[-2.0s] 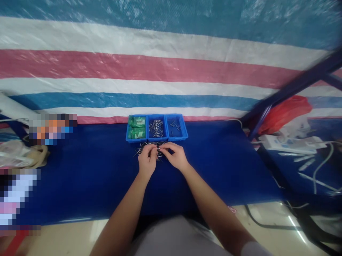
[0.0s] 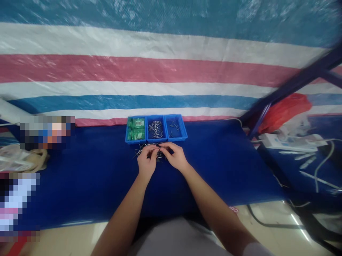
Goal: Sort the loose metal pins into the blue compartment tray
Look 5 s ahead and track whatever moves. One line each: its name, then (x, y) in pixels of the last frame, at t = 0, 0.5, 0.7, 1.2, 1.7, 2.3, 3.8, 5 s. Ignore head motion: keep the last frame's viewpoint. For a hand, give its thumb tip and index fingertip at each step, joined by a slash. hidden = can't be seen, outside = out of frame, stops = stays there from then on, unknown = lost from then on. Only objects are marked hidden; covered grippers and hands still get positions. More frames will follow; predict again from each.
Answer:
left hand: (157, 150)/(155, 146) (158, 151)/(157, 146) (158, 150)/(159, 148) (158, 150)/(158, 147) (157, 151)/(159, 156) (160, 152)/(160, 149) (158, 152)/(159, 152) (156, 150)/(157, 153)
right hand: (161, 149)/(159, 147) (163, 147)/(161, 147) (164, 146)/(163, 146) (162, 149)/(160, 147) (161, 151)/(158, 147) (164, 148)/(163, 155) (162, 150)/(159, 148) (161, 149)/(163, 156)

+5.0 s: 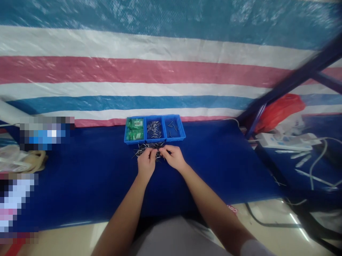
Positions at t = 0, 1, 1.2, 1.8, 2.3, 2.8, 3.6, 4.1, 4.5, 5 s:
left hand: (155, 150)/(156, 154) (154, 150)/(156, 154) (154, 150)/(156, 154) (154, 150)/(156, 154) (154, 150)/(156, 152) (158, 150)/(157, 145) (156, 150)/(157, 151) (157, 151)/(157, 147) (157, 150)/(157, 148) (160, 152)/(160, 149)
right hand: (160, 149)/(162, 156) (162, 148)/(161, 138) (162, 149)/(158, 148) (161, 152)/(158, 151) (160, 149)/(158, 147) (161, 148)/(158, 144) (159, 150)/(158, 146) (161, 147)/(160, 148) stops

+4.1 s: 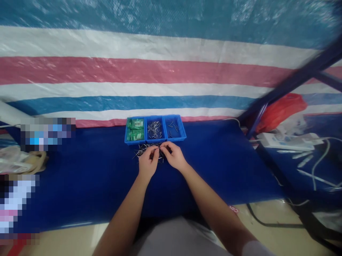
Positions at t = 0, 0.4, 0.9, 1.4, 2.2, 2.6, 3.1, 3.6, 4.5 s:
thin dark metal pin: (159, 147) (159, 148) (161, 147) (158, 148) (159, 146) (160, 146) (159, 146) (169, 138) hidden
right hand: (161, 147)/(160, 148) (161, 149)/(159, 148) (162, 146)/(161, 150) (160, 149)/(158, 149) (160, 149)/(159, 146) (160, 148)/(160, 146) (160, 148)/(160, 146) (170, 138)/(170, 136) (161, 151)/(156, 150)

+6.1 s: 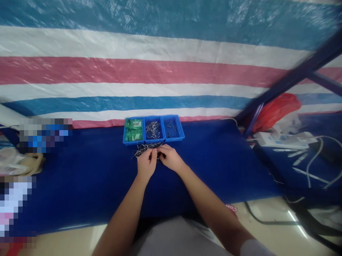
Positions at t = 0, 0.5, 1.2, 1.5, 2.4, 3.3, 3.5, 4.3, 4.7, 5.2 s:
right hand: (163, 155)/(154, 153) (162, 152)/(155, 151) (165, 147)/(168, 141) (164, 148)/(167, 140) (159, 150)/(159, 148) (158, 150)/(156, 148) (159, 150)/(157, 149) (159, 150)/(156, 148) (161, 147)/(159, 151) (159, 150)/(157, 150)

